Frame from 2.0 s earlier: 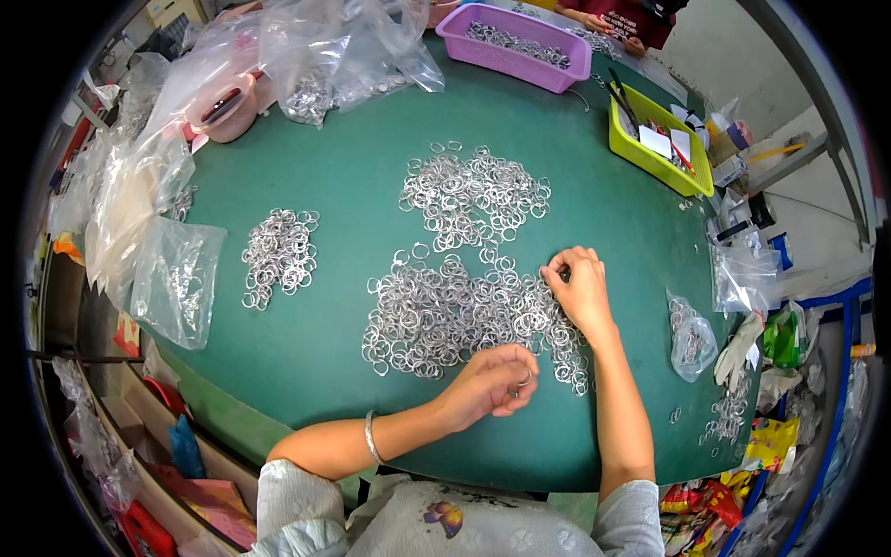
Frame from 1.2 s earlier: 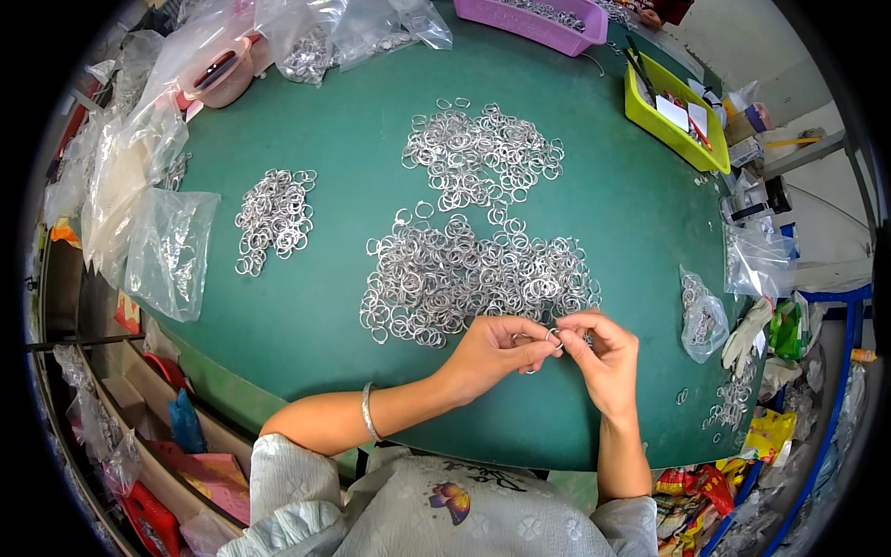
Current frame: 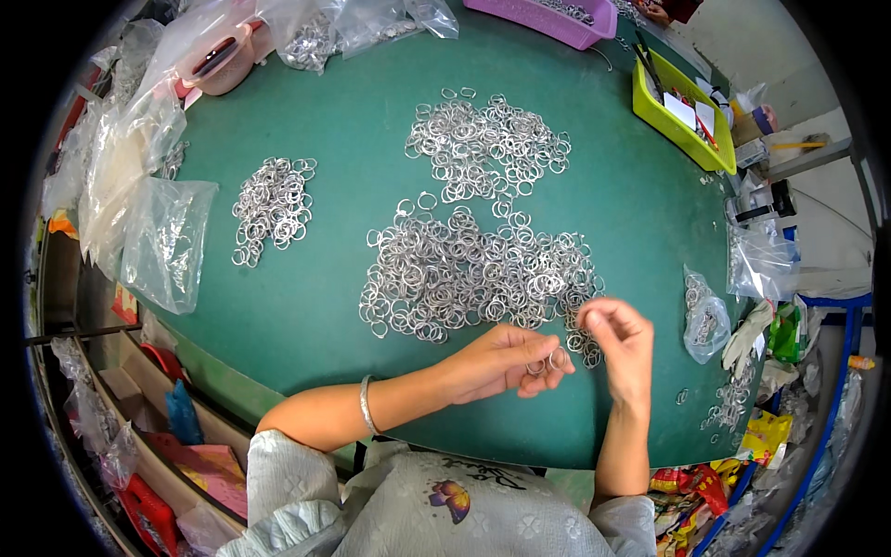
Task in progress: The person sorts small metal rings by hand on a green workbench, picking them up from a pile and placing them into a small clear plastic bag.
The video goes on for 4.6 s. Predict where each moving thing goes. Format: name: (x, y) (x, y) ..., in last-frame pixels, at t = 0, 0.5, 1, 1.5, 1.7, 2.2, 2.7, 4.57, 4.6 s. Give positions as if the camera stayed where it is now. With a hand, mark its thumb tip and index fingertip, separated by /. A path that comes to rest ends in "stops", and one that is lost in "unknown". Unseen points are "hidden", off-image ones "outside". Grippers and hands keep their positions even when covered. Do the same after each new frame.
handful of metal rings: (535, 368) (529, 361) (524, 361) (526, 346) (519, 342) stops
small metal ring: hidden hidden (580, 308) (557, 335) stops
left hand: (551, 334)/(563, 372) (544, 332)/(557, 363) (544, 338)/(563, 339) (548, 343)/(558, 350) (551, 341)/(560, 345) (552, 344)/(561, 349) (550, 344)/(561, 342) (552, 358)/(559, 327) (553, 357)/(560, 329)
right hand: (584, 318)/(582, 312) (567, 304)/(571, 292) (586, 313)/(585, 303) (561, 337)/(563, 329) (563, 335)/(565, 324) (562, 336)/(560, 325) (563, 332)/(558, 324) (567, 331)/(557, 337) (568, 332)/(558, 338)

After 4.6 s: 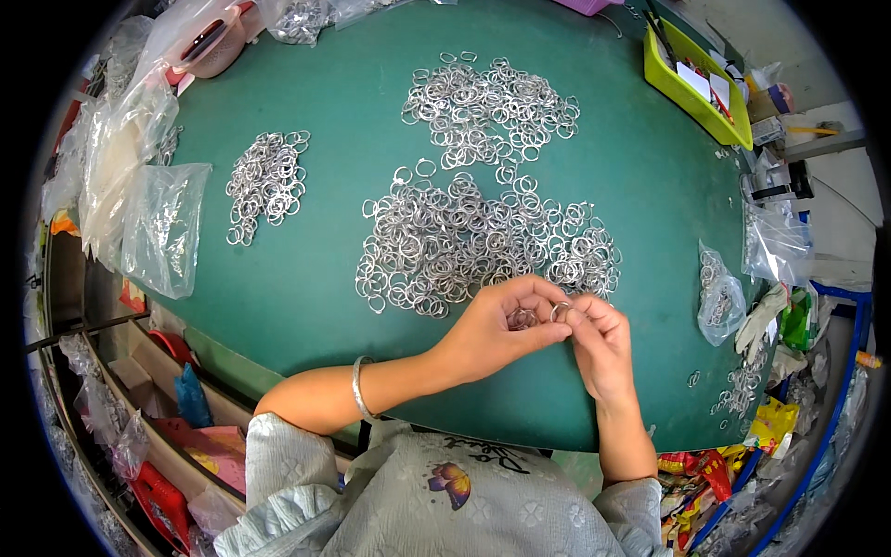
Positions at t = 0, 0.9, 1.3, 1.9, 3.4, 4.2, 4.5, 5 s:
handful of metal rings: (522, 319) (531, 367) (530, 343) hidden (523, 320) (536, 345) (538, 354) (530, 339)
small metal ring: hidden hidden hidden (594, 257) (569, 325) (562, 332) (560, 352) hidden
left hand: (560, 335)/(567, 305) (566, 342)/(575, 363) (566, 349)/(575, 358) (568, 346)/(562, 378) (560, 324)/(566, 331) (561, 320)/(575, 350) (564, 335)/(575, 359) (558, 324)/(576, 332)
right hand: (576, 308)/(565, 315) (607, 290)/(610, 280) (587, 309)/(600, 280) (601, 271)/(606, 264) (575, 329)/(577, 320) (570, 328)/(572, 323) (597, 301)/(599, 295) (599, 283)/(603, 278)

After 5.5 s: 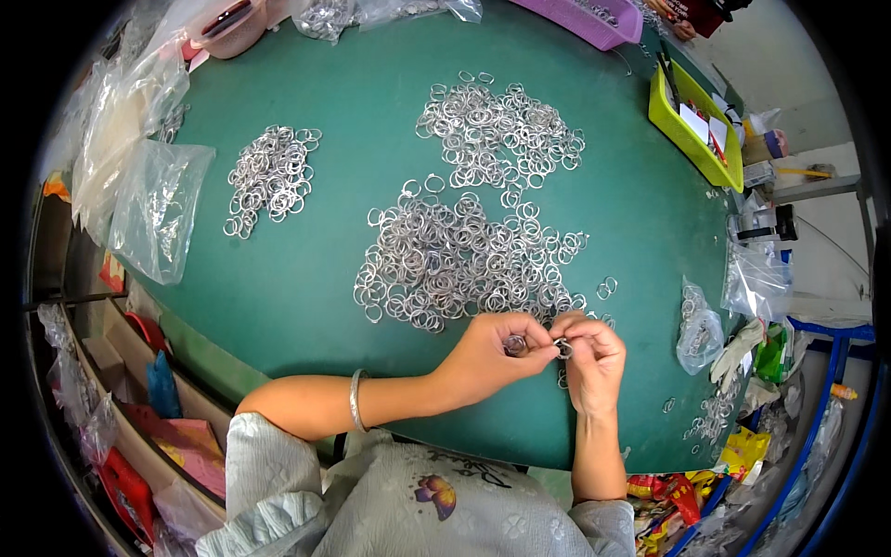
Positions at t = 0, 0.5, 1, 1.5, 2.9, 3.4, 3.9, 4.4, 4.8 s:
small metal ring: (561, 348) (562, 343) (537, 339) hidden hidden hidden hidden hidden hidden
clump of metal rings: (543, 146) (543, 146) (543, 146) (543, 146) (543, 146) (537, 217) (565, 296) stops
small metal ring: hidden hidden hidden hidden hidden hidden hidden (600, 300) (589, 332)
left hand: (553, 351)/(550, 354) (552, 355)/(553, 342) (535, 324)/(554, 340) (521, 305)/(492, 351) (517, 298)/(534, 294) (541, 328)/(556, 331) (539, 326)/(552, 323) (545, 345)/(553, 347) (549, 354)/(561, 327)
right hand: (566, 339)/(567, 335) (568, 343)/(562, 344) (593, 288)/(591, 279) (607, 288)/(610, 280) (534, 288)/(547, 251) (535, 232)/(533, 204) (606, 332)/(602, 323) (596, 305)/(604, 302) (596, 336)/(592, 330)

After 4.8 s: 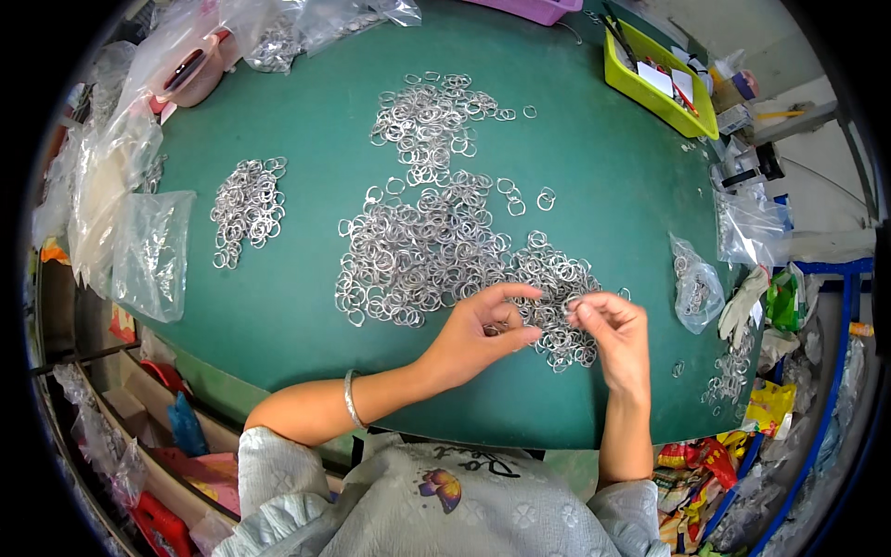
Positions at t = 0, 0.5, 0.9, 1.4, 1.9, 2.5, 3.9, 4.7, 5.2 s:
small metal ring: (574, 305) (539, 334) (538, 323) (546, 336) (528, 337) (581, 311) (693, 373) hidden hidden
left hand: (533, 333)/(542, 304) (536, 347)/(543, 327) (526, 316)/(538, 341) (540, 345)/(550, 344) (528, 330)/(541, 333) (530, 326)/(541, 319) (503, 315)/(512, 322) (499, 314)/(511, 318) (495, 316)/(508, 322)
right hand: (581, 307)/(576, 302) (552, 332)/(539, 335) (545, 335)/(546, 323) (552, 331)/(543, 332) (544, 345)/(539, 345) (583, 308)/(584, 303) (693, 375)/(699, 373) (595, 511)/(556, 449) outside

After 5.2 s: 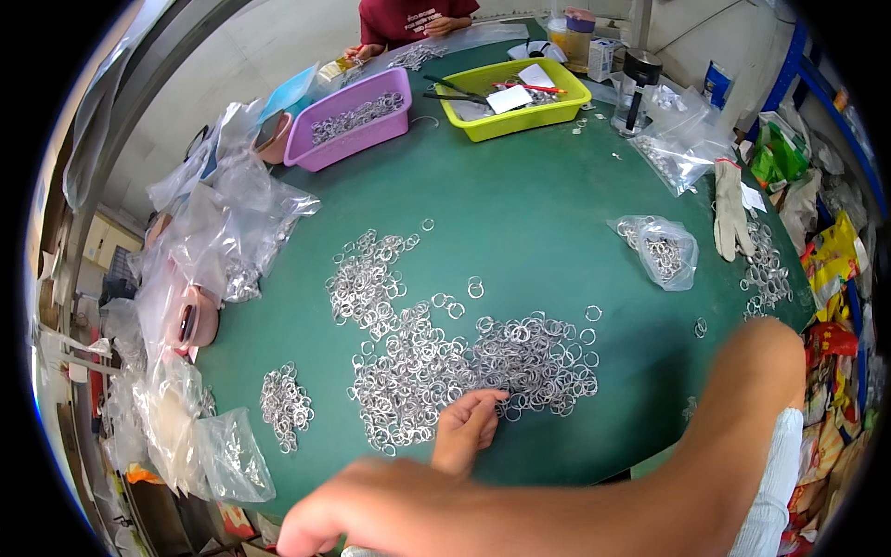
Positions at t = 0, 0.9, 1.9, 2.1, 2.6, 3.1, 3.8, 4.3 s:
handful of metal rings: hidden hidden (482, 411) (481, 411) (485, 413) (486, 414) (489, 431) (493, 429)
small metal ring: hidden (548, 321) (522, 387) (518, 388) (524, 392) (526, 394) hidden hidden
small metal ring: hidden hidden hidden hidden hidden hidden (528, 328) (523, 363)
left hand: (490, 399)/(505, 398) (495, 390)/(510, 388) (510, 399)/(513, 387) (506, 396)/(511, 387) (511, 402)/(518, 396) (512, 406)/(520, 383) (498, 397)/(513, 395) (501, 403)/(520, 388)
right hand: outside/(339, 543) (549, 335)/(551, 327) (532, 384)/(524, 384) (531, 387)/(523, 383) (532, 384)/(523, 383) (532, 386)/(524, 390) (549, 330)/(546, 315) (555, 351)/(531, 338)

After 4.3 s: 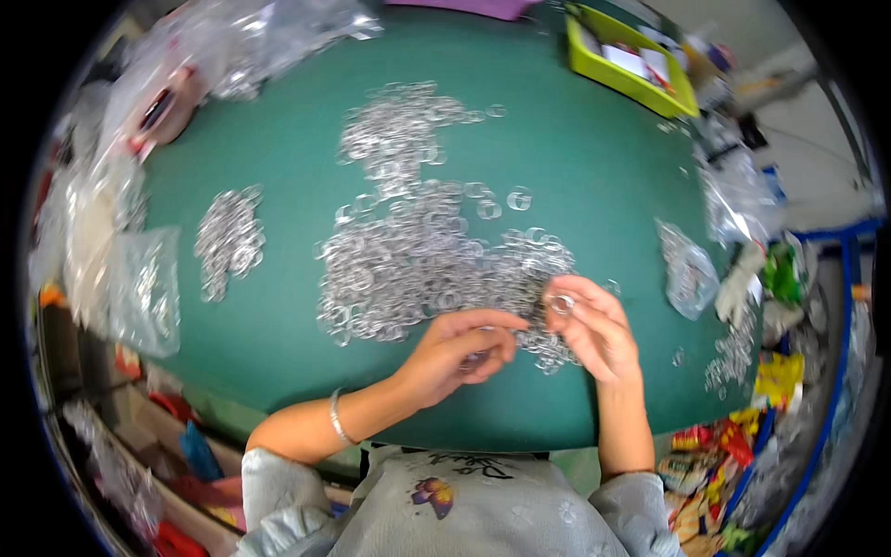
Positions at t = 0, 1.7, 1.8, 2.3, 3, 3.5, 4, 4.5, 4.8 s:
small metal ring: (561, 304) (715, 334) (716, 333) (723, 333) (723, 333) hidden hidden hidden hidden
small metal ring: (613, 287) (613, 287) (613, 287) (613, 287) (609, 286) (530, 334) (519, 338) hidden hidden
left hand: (497, 334)/(520, 325) (479, 314)/(494, 320) (478, 315)/(494, 319) unknown
right hand: (575, 304)/(554, 279) (709, 335)/(716, 330) (708, 336)/(717, 329) (684, 353)/(697, 339) (617, 310)/(624, 299) (547, 329)/(535, 330) (527, 343)/(517, 343) (579, 295)/(585, 269) (590, 298)/(587, 291)

